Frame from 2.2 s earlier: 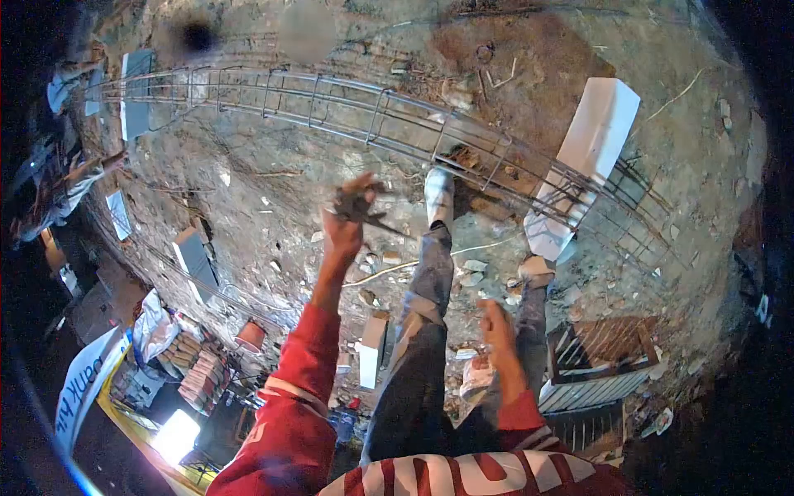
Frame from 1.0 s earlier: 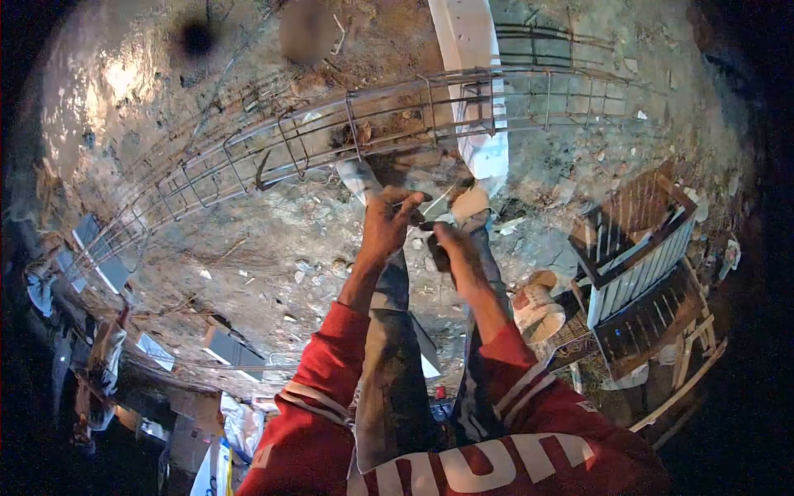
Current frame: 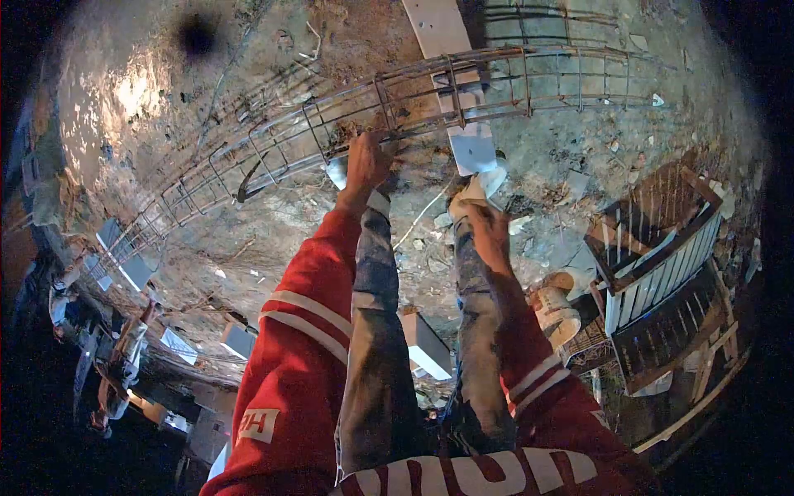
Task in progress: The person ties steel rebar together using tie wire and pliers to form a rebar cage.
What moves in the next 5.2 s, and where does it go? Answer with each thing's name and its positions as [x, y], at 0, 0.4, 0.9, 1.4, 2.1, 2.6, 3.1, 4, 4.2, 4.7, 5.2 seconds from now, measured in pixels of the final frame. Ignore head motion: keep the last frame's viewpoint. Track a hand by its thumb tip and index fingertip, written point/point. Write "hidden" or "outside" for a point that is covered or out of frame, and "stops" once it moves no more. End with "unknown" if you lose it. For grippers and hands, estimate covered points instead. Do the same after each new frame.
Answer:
right hand: [468, 206]/[462, 206] [403, 166]/[399, 167] [396, 155]/[396, 157] [406, 159]/[414, 152] [409, 142]/[412, 138] [417, 170]/[432, 151] [409, 149]/[412, 148] [398, 119]/[396, 109] [397, 119]/[395, 113] [428, 157]/[428, 137] [415, 172]/[415, 153]

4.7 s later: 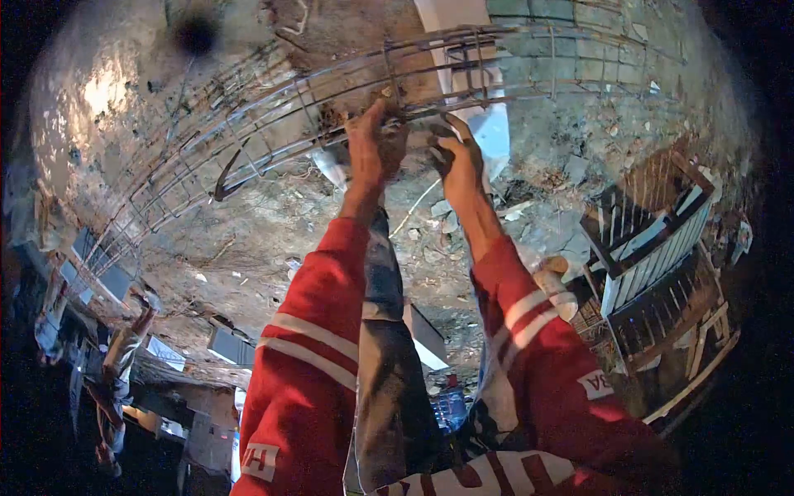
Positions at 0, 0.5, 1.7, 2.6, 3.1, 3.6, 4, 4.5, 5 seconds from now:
steel pliers: [223, 180] [223, 180] [223, 180] [219, 183] [199, 206] [415, 141] [455, 154] [433, 152] [433, 167]
left hand: [404, 126]/[391, 108] [404, 129]/[390, 116] [406, 150]/[399, 125] [241, 182]/[202, 167] [191, 220]/[180, 210] [204, 184]/[217, 113] [400, 110]/[404, 99] [406, 111]/[401, 109] [402, 109]/[400, 100]
right hand: [444, 140]/[443, 118] [429, 157]/[430, 136] [406, 146]/[409, 156] [414, 134]/[419, 137] [254, 215]/[241, 169] [368, 222]/[359, 200] [491, 192]/[481, 153] [465, 179]/[462, 144] [434, 204]/[422, 194]

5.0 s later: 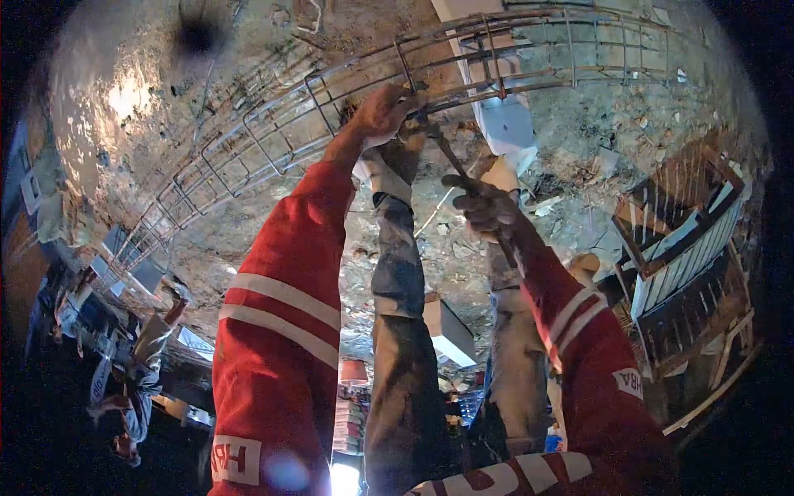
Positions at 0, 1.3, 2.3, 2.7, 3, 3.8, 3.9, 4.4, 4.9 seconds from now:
thin tie wire: [416, 117] [417, 114] [416, 122] [414, 134] [414, 145] [415, 116] [417, 116] stops
left hand: [416, 103]/[415, 94] [422, 101]/[408, 103] [417, 110]/[406, 101] [401, 163]/[387, 154] [400, 176]/[397, 180] [420, 108]/[410, 113] [418, 113]/[409, 117] [422, 112]/[407, 97] [426, 87]/[409, 75]
right hand: [452, 200]/[442, 189] [467, 199]/[470, 169] [448, 202]/[430, 212] [450, 206]/[463, 176] [451, 198]/[467, 172] [434, 210]/[425, 206] [437, 212]/[430, 207] [464, 204]/[473, 182] [453, 209]/[474, 177]

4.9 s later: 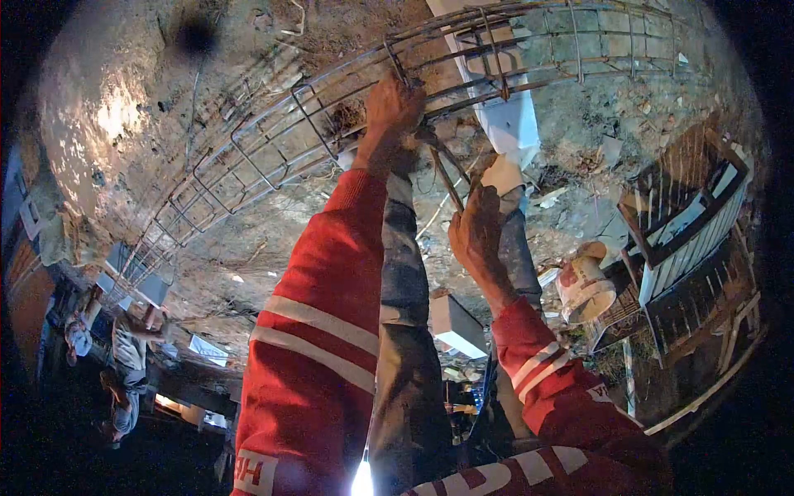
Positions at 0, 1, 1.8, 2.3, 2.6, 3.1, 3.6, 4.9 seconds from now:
steel pliers: [445, 167] [450, 177] [454, 165] [446, 159] [458, 192] [459, 220] [514, 284] [378, 356]
thin tie wire: [419, 122] [422, 123] [417, 162] [439, 168] [446, 165] [445, 188] [498, 251] [345, 344]
left hand: [423, 88]/[404, 75] [419, 94]/[400, 71] [410, 206]/[408, 193] [446, 171]/[440, 162] [458, 149]/[460, 155] [442, 165]/[451, 169] [478, 204]/[500, 235] [305, 314]/[343, 332]
right hand: [458, 213]/[478, 180] [475, 213]/[452, 214] [470, 223]/[487, 195] [436, 191]/[446, 186] [444, 204]/[460, 196] [452, 224]/[454, 237] [531, 305]/[520, 287] [372, 361]/[377, 351]

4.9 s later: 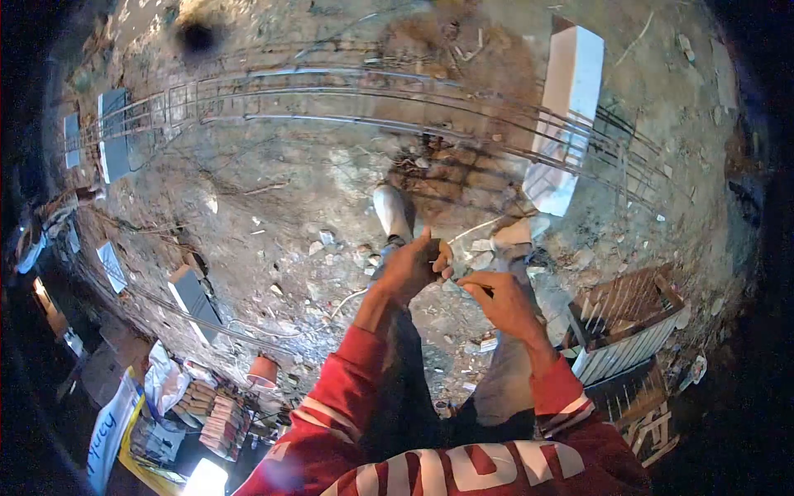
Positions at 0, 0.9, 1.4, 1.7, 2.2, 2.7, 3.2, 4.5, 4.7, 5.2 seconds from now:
steel pliers: [471, 286] [488, 250] [509, 200] [476, 168] [440, 152] [417, 141] [511, 214] hidden hidden [465, 149]
thin tie wire: [445, 268] [440, 218] [481, 192] [450, 160] [407, 147] [395, 142] [464, 135] hidden hidden hidden
left hand: [425, 226]/[447, 257] [422, 189]/[440, 198] [470, 179]/[481, 187] [445, 155]/[441, 149] [401, 158]/[405, 148] [389, 144]/[382, 138] [468, 131]/[453, 119] [478, 112]/[475, 91] [480, 124]/[471, 98] [484, 124]/[472, 104]
right hand: [469, 288]/[466, 285] [488, 247]/[479, 241] [509, 208]/[506, 193] [471, 171]/[471, 169] [432, 157]/[443, 150] [416, 145]/[418, 134] [507, 216]/[514, 214] [456, 122]/[462, 112] [458, 113]/[464, 103] [468, 116]/[476, 106]

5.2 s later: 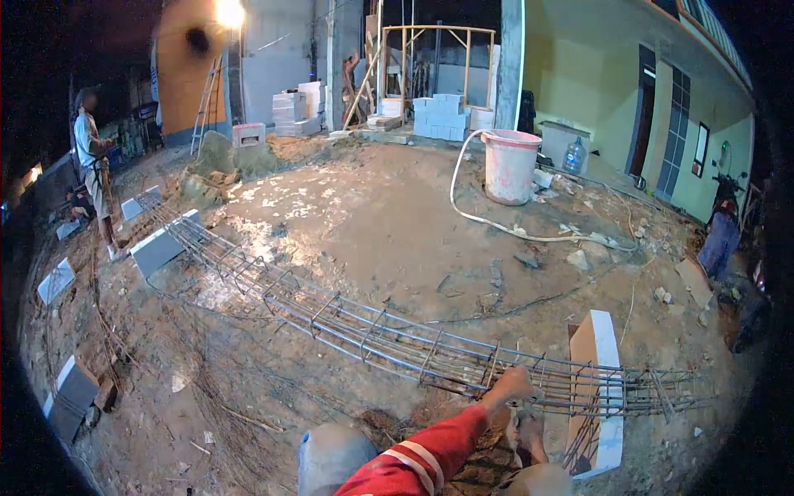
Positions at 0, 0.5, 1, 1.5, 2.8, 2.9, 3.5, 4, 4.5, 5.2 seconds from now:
steel pliers: [515, 419] [519, 424] [524, 428] hidden [535, 427] [535, 427] [553, 403] [561, 398] [563, 384] [558, 396]
left hand: [534, 391]/[519, 381] [537, 387]/[526, 374] [535, 388]/[528, 378] [532, 381]/[527, 374] [535, 389]/[532, 381] [535, 390]/[531, 380] [538, 396]/[534, 384] stops
right hand: [522, 380]/[527, 374] [529, 384]/[534, 378] [541, 388]/[547, 382] [539, 396]/[544, 391] [552, 410]/[556, 408] [551, 409]/[556, 408] [554, 407]/[555, 401] [559, 400]/[557, 393] [558, 390]/[555, 382] [553, 401]/[555, 396]

